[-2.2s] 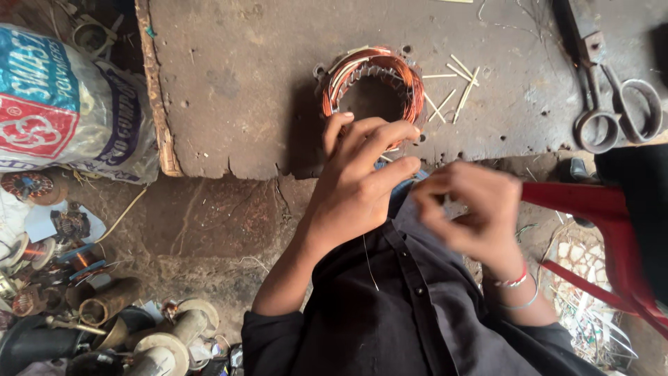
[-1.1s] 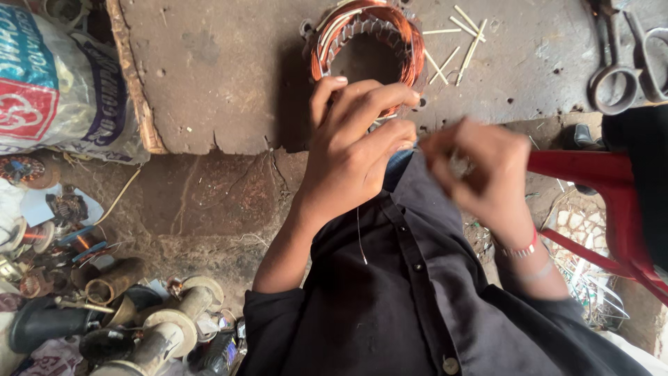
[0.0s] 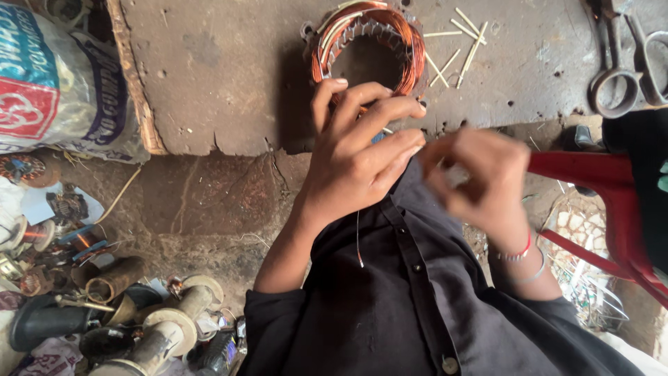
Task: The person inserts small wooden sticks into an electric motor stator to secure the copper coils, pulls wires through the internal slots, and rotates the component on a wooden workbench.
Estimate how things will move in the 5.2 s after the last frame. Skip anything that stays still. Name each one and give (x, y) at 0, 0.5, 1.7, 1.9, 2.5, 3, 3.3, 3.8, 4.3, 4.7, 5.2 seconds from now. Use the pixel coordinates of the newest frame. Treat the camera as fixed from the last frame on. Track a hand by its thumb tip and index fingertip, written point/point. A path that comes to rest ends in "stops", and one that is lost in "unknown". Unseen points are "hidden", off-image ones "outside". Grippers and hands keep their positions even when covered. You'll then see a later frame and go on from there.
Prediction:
thin pale stick: (387, 131) (390, 135) hidden hidden (394, 138) (391, 138) (392, 135) (393, 143) (390, 139) (394, 148) hidden
left hand: (419, 147)/(419, 140) (418, 149)/(417, 142) (418, 148)/(417, 141) (422, 146)/(417, 142) (417, 155)/(420, 148) (414, 155)/(420, 147) (412, 154)/(417, 147) (413, 163)/(419, 154) (425, 162)/(436, 133) (402, 145)/(414, 126) (401, 147)/(401, 135)
right hand: (434, 164)/(436, 159) (437, 168)/(439, 163) (438, 173)/(451, 155) (442, 150)/(441, 145) (438, 183)/(438, 179) (431, 183)/(435, 178) (440, 167)/(446, 169) (424, 188)/(428, 184) (584, 73)/(592, 55) (409, 157)/(423, 142) (416, 143)/(427, 146)

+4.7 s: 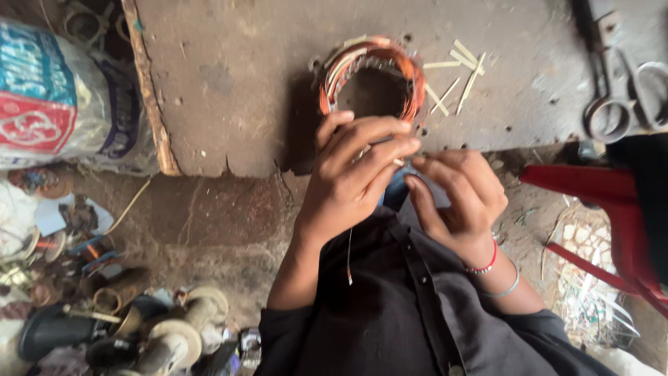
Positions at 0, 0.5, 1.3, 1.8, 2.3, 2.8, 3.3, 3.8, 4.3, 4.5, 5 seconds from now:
thin pale stick: (395, 161) hidden hidden (386, 130) (389, 123) (393, 124) (386, 120) (397, 119) (398, 119) (397, 120) hidden
left hand: (402, 158)/(412, 141) (401, 160)/(401, 149) (382, 130)/(385, 116) (378, 133)/(374, 118) (369, 134)/(368, 125) (377, 134)/(383, 130) (352, 131)/(358, 117) (360, 139)/(376, 124) (366, 137)/(379, 126) stops
right hand: (409, 169)/(422, 156) (415, 156)/(426, 159) (425, 145)/(444, 138) (414, 119)/(419, 108) (453, 124)/(461, 118) (453, 136)/(458, 134) (431, 113)/(428, 115) (439, 93)/(422, 90) (438, 97)/(423, 95) (451, 109)/(429, 100) (420, 132)/(401, 123)

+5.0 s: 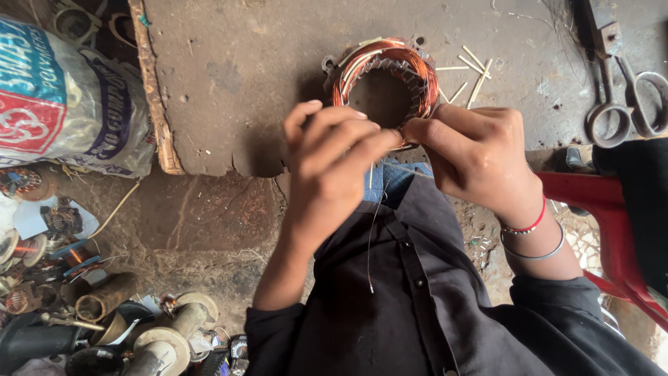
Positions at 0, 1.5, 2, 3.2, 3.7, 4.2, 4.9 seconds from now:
thin pale stick: hidden (404, 133) (404, 132) (408, 116) (408, 128) stops
thin pale stick: (457, 92) (457, 92) (457, 92) (457, 92) (457, 92) (457, 92) (521, 72)
left hand: (380, 139)/(394, 131) (384, 149)/(387, 138) (387, 140)/(388, 133) (383, 145)/(396, 124) (416, 193)/(426, 177) (418, 221)/(432, 210) (443, 231)/(460, 221)
right hand: (429, 140)/(411, 131) (431, 133)/(418, 122) (437, 124)/(426, 122) (446, 109)/(437, 102) (483, 92)/(479, 88) (486, 95)/(483, 88) (531, 83)/(524, 66)

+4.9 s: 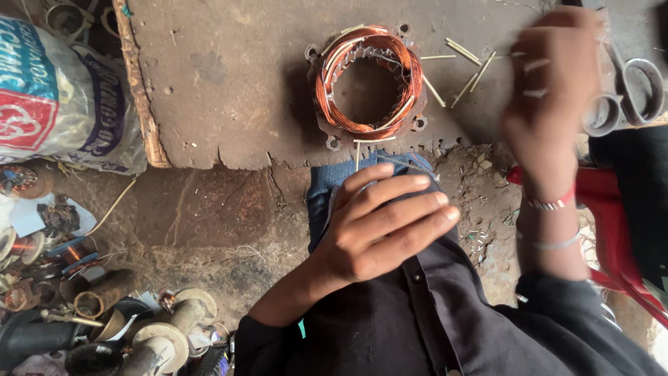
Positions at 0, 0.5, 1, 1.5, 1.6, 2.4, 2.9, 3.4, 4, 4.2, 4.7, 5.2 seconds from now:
thin pale stick: (514, 54) (515, 115) (518, 192) (518, 194) (517, 195) (492, 198) (509, 199) (518, 217) (615, 301) (564, 262) (537, 238) (484, 218)
thin lead wire: hidden (529, 218) (470, 198) (472, 199) (472, 200) (463, 205) (467, 206) (465, 214) hidden hidden hidden hidden
left hand: (438, 222)/(455, 211) (498, 225)/(512, 204) (454, 199)/(454, 188) (457, 200)/(456, 193) (456, 203)/(455, 192) (447, 214)/(449, 203) (465, 234)/(449, 214) (451, 218)/(446, 209) (546, 293)/(560, 294) (492, 227)/(501, 209) (469, 238)/(486, 217) (442, 202)/(448, 195)
right hand: (524, 69)/(517, 51) (554, 174)/(553, 182) (519, 199)/(514, 189) (515, 198)/(516, 190) (514, 197)/(517, 190) (496, 204)/(484, 197) (521, 203)/(514, 192) (505, 221)/(507, 204) (599, 312)/(596, 289) (566, 264)/(566, 248) (531, 251)/(530, 228) (472, 220)/(475, 200)

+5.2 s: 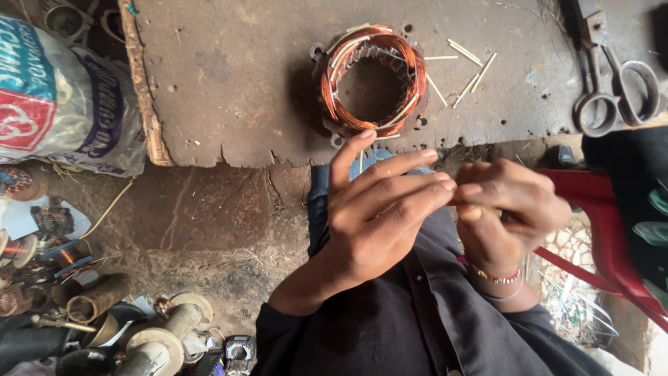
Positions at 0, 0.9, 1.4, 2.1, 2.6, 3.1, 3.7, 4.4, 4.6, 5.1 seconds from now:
thin pale stick: (484, 208) (466, 226) (407, 132) stops
thin lead wire: hidden hidden hidden hidden hidden (462, 116) (444, 148) (431, 154) (427, 170) (431, 106)
left hand: (443, 193)/(448, 185) (444, 208)/(442, 198) (437, 196)/(447, 188) (444, 116)/(422, 116) (426, 116)/(431, 102) (441, 108)/(425, 110) (438, 148)/(434, 132) (409, 166)/(421, 154) (421, 166)/(411, 161) (382, 125)/(366, 122)
right hand: (473, 211)/(476, 190) (484, 249)/(488, 228) (459, 278)/(475, 268) (496, 205)/(514, 164) (436, 113)/(460, 101) (512, 123)/(502, 111) (454, 157)/(461, 145) (437, 158)/(446, 158) (430, 185)/(445, 180) (474, 72)/(485, 90)

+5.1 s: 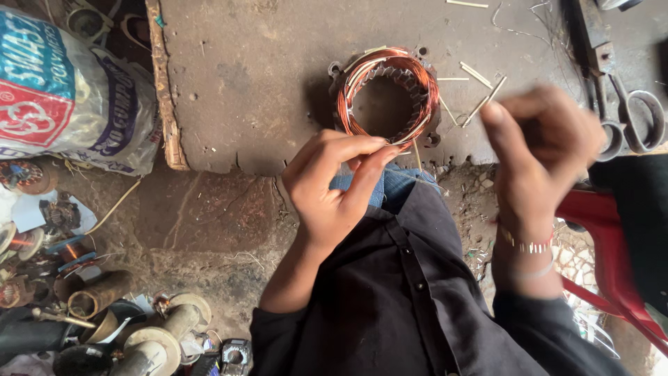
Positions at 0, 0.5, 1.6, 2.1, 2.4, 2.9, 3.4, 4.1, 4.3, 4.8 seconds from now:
thin lead wire: (438, 131) hidden (465, 122) (462, 125) hidden hidden hidden (467, 140) (458, 138) (450, 149)
left hand: (391, 146)/(376, 143) (425, 115)/(429, 100) (437, 122)/(447, 124) (437, 123)/(452, 123) (437, 126)/(447, 125) (443, 128)/(448, 123) (438, 127)/(443, 127) (451, 138)/(457, 122) (447, 138)/(451, 129) (443, 135)/(451, 125)
right hand: (480, 101)/(489, 117) (472, 136)/(482, 121) (468, 136)/(473, 139) (472, 138)/(472, 137) (465, 144)/(464, 146) (466, 148)/(464, 150) (460, 149)/(460, 147) (468, 162)/(492, 142) (464, 142)/(473, 141) (462, 156)/(463, 151)

